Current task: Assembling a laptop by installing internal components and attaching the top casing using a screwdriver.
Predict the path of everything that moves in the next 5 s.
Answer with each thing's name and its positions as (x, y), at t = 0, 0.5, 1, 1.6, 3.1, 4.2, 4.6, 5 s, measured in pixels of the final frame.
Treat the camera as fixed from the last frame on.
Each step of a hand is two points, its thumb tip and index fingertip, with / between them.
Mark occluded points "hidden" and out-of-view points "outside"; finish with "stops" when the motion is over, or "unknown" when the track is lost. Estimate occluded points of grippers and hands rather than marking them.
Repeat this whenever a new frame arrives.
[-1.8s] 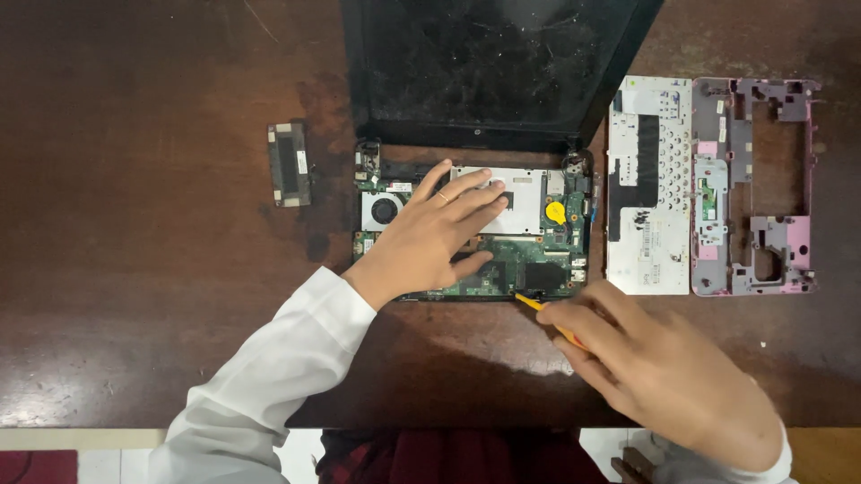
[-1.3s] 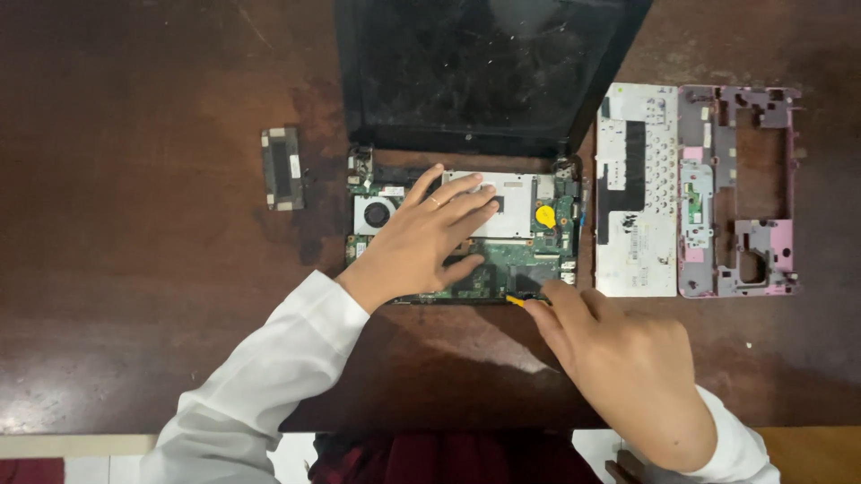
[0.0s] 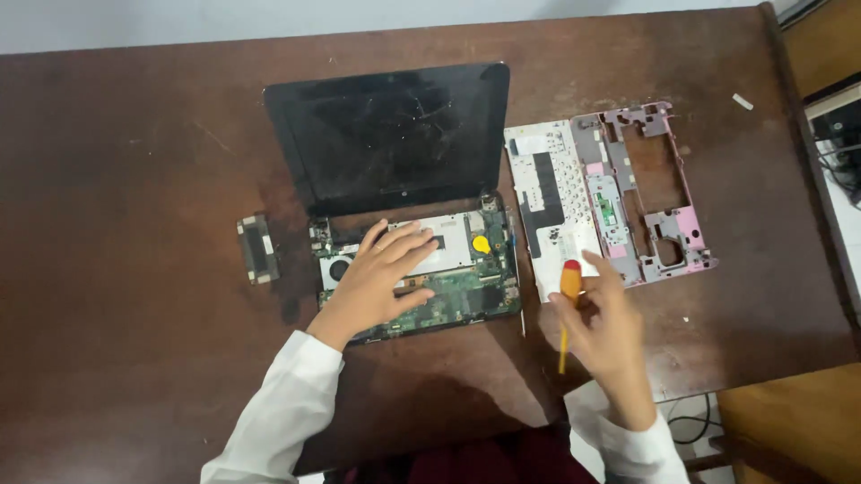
orange screwdriver with red cap: (568, 307) (530, 273) stops
pink laptop top casing: (642, 195) (642, 195) (654, 203) (672, 219) (433, 233) (425, 268) (386, 305) (403, 287)
left hand: (434, 294)/(439, 246) (430, 295)/(436, 245) (434, 280)/(438, 240) (581, 302)/(608, 259) (355, 328)/(369, 288) (374, 343)/(400, 302) (306, 388)/(370, 317) (298, 344)/(302, 328)
right hand: (549, 302)/(582, 258) (574, 283)/(585, 266) (628, 305)/(655, 269) (644, 339)/(695, 323) (527, 316)/(550, 262) (458, 326)/(539, 269) (513, 307)/(516, 272) (515, 289)/(514, 264)

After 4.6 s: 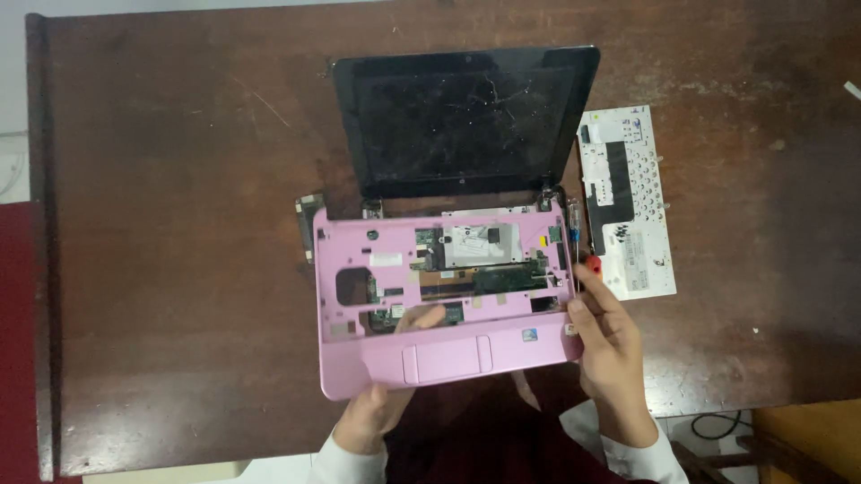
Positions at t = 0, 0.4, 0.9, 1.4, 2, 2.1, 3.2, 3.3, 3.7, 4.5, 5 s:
pink laptop top casing: (447, 296) (460, 276) (459, 261) (450, 262) (453, 266) (454, 267) (463, 257) stops
left hand: (380, 385)/(435, 311) (355, 327)/(358, 311) (364, 305)/(352, 289) (355, 305)/(344, 281) (353, 307)/(340, 286) (352, 306)/(340, 286) (373, 296)/(360, 273) (373, 295)/(360, 273) (369, 297)/(356, 277) (367, 303)/(357, 281) (374, 300)/(368, 280)
right hand: (577, 306)/(581, 268) (579, 286)/(578, 260) (567, 266)/(569, 250) (560, 266)/(562, 249) (566, 267)/(566, 253) (568, 266)/(566, 252) (570, 258)/(573, 245) (571, 260)/(573, 246) (583, 261)/(572, 252) (576, 260)/(577, 240) (582, 261)/(581, 241)

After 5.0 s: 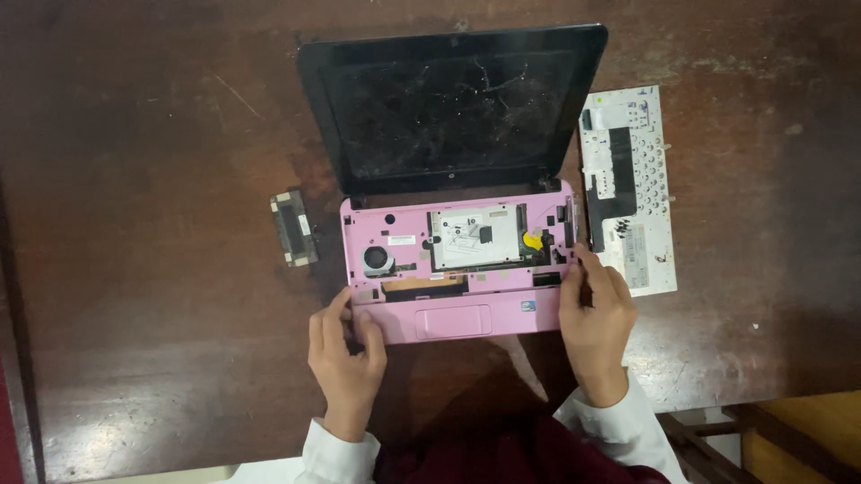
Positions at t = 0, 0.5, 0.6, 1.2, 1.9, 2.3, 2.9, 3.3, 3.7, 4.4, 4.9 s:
pink laptop top casing: (459, 266) (460, 277) (444, 276) (449, 274) (453, 267) (452, 268) (460, 271) stops
left hand: (358, 315)/(350, 293) (352, 325)/(341, 303) (338, 328)/(328, 305) (341, 324)/(332, 302) (354, 315)/(347, 297) (358, 317)/(347, 299) (400, 356)/(363, 227) (365, 350)/(363, 220) (367, 271)/(369, 217) (395, 345)/(385, 225) (427, 337)/(429, 216)
right hand: (579, 268)/(579, 248) (589, 280)/(588, 260) (570, 275)/(569, 254) (574, 271)/(572, 251) (572, 266)/(572, 247) (566, 272)/(566, 249) (541, 297)/(559, 187) (551, 301)/(553, 193) (552, 298)/(553, 194) (539, 327)/(506, 203) (518, 334)/(499, 208)

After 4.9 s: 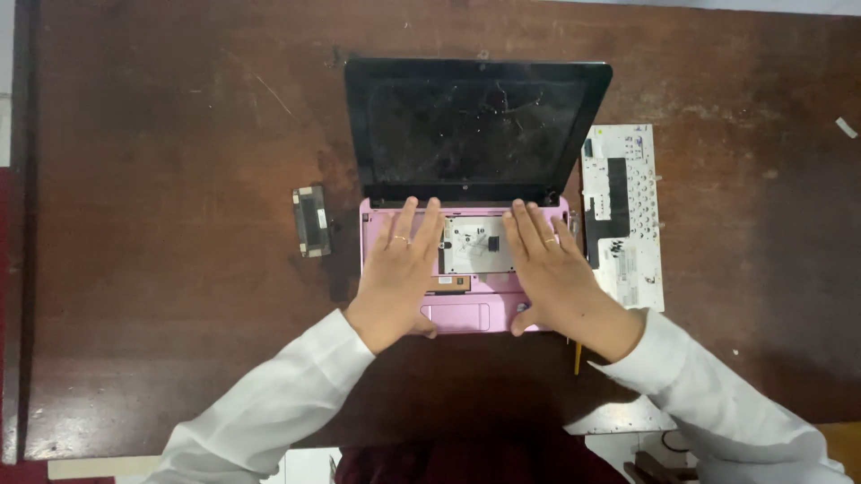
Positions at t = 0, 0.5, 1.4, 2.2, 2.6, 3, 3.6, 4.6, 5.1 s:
left hand: (430, 335)/(443, 218) (425, 338)/(438, 228) (467, 309)/(429, 246) (463, 299)/(426, 236) (460, 296)/(425, 236) (462, 305)/(431, 244) (478, 335)/(468, 287) (478, 337)/(461, 290) (496, 341)/(485, 307)
right hand: (517, 338)/(507, 217) (519, 336)/(497, 224) (584, 247)/(569, 205) (470, 292)/(519, 243) (474, 289)/(507, 245) (478, 292)/(504, 262) (514, 293)/(517, 279) (627, 262)/(627, 255) (523, 316)/(518, 315)

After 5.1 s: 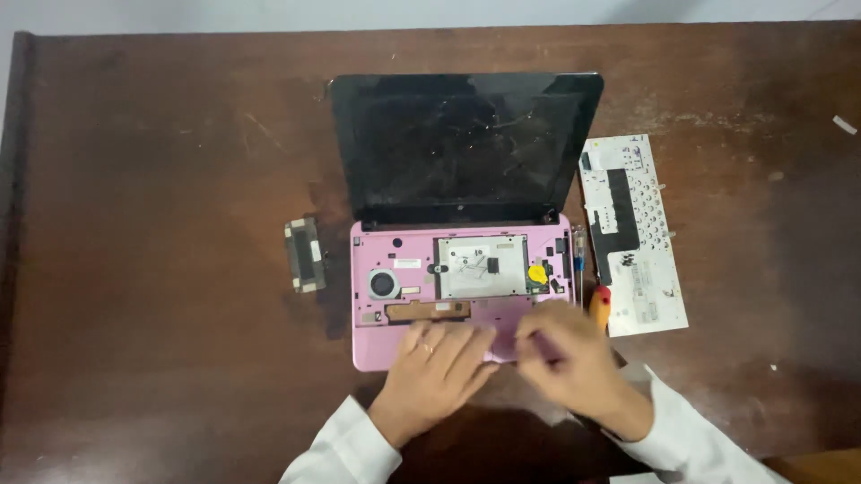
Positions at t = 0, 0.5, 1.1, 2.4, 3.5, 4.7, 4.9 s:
left hand: (498, 368)/(485, 331) (528, 341)/(519, 310) (534, 344)/(535, 292) (513, 359)/(522, 346) (512, 356)/(499, 309) (504, 352)/(496, 311) (503, 356)/(497, 312)
right hand: (527, 338)/(521, 338) (541, 311)/(545, 309) (539, 313)/(538, 310) (524, 350)/(518, 345) (550, 277)/(551, 272) (574, 280)/(568, 251) (659, 247)/(644, 241)

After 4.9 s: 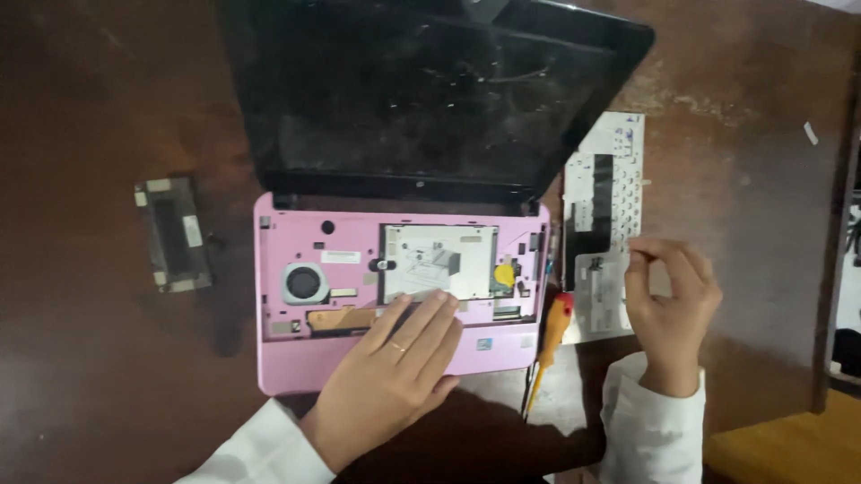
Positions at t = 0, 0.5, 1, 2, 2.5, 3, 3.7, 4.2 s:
left hand: (458, 374)/(457, 324) (466, 372)/(463, 319) (460, 372)/(461, 321) (468, 391)/(464, 352) (461, 408)/(460, 407) (453, 409)/(453, 416) (443, 375)/(430, 389) (443, 371)/(431, 385)
right hand: (639, 256)/(626, 248) (611, 271)/(607, 260) (622, 267)/(619, 260) (517, 351)/(517, 344) (476, 412)/(470, 399) (470, 409)/(469, 397) (533, 277)/(536, 283) (538, 258)/(532, 286)

